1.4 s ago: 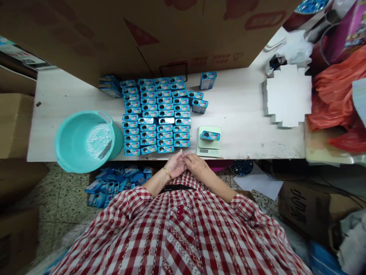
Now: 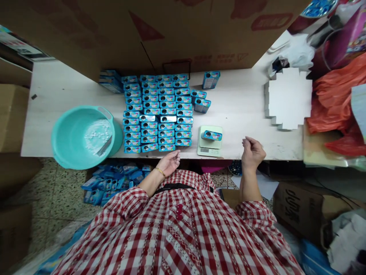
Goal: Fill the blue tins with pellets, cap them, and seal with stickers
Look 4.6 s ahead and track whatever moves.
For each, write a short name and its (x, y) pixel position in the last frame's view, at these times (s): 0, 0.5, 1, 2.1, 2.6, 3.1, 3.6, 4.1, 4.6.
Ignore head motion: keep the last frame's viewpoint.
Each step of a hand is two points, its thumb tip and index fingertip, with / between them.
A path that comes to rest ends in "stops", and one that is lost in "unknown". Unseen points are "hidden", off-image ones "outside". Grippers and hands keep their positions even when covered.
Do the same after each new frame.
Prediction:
blue tin: (212, 135) (212, 135) (205, 114) (200, 111) stops
blue tin: (211, 79) (211, 79) (211, 79) hidden (212, 135) stops
left hand: (177, 153)/(179, 151) (173, 152)/(176, 151) (166, 152)/(168, 150) (110, 134)/(108, 131) (121, 130)/(117, 121) (100, 128)/(100, 129) (108, 140)/(106, 141) (115, 146)/(117, 144) unknown
right hand: (246, 141)/(245, 138) (222, 142)/(228, 130) (209, 118)/(209, 112) unknown

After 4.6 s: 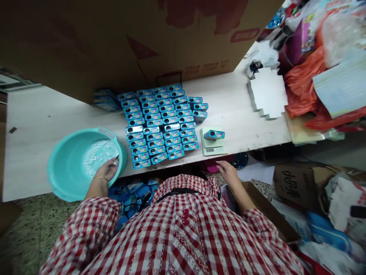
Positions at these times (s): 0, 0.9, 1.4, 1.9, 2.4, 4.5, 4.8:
narrow metal scoop: (111, 164) (111, 164) (111, 164) (114, 159) (88, 161) (239, 123) (239, 123)
right hand: (218, 166)/(215, 162) (219, 168)/(215, 166) (223, 167)/(219, 164) (206, 165)/(204, 164) (199, 169)/(196, 168) (216, 158)/(217, 155) (209, 162)/(208, 160)

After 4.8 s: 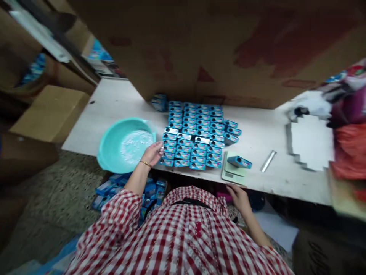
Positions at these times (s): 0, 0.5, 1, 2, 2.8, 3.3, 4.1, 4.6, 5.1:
left hand: (163, 143)/(163, 143) (240, 162)/(244, 163) (241, 161)/(244, 163) (219, 163)/(219, 159) (239, 163)/(248, 164) (238, 161)/(255, 158) (154, 151)/(150, 146) (154, 141)/(154, 140) (154, 147)/(155, 148)
right hand: (228, 188)/(226, 185) (239, 202)/(234, 197) (244, 204)/(238, 199) (240, 202)/(235, 198) (238, 202)/(233, 198) (237, 196)/(232, 192) (224, 204)/(221, 202) (222, 215)/(216, 211) (224, 197)/(219, 193)

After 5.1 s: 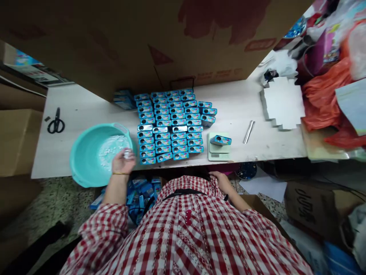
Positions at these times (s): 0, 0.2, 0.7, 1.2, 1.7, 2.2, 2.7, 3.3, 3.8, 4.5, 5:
blue tin: (221, 141) (221, 141) (221, 141) (221, 141) (221, 141) (221, 141) (221, 141) (221, 141) (217, 130) (209, 125) (209, 125)
handful of white pellets: (128, 155) (180, 160) (206, 156) (209, 144) (195, 158) (200, 161) (206, 170) (199, 171) (194, 171) (186, 181) (128, 182)
left hand: (127, 150)/(127, 151) (177, 155)/(179, 154) (207, 152)/(211, 150) (208, 140)/(210, 138) (194, 154)/(195, 151) (200, 157)/(201, 154) (208, 168)/(210, 162) (210, 170)/(210, 165) (196, 166)/(195, 163) (187, 175)/(186, 172) (117, 184)/(122, 179)
right hand: (212, 177)/(207, 174) (202, 171)/(197, 168) (210, 158)/(206, 156) (219, 139)/(215, 137) (235, 138)/(233, 136) (228, 139)/(225, 139) (209, 168)/(205, 169) (210, 171)/(206, 170) (221, 133)/(219, 126) (212, 158)/(209, 152) (208, 158)/(206, 153)

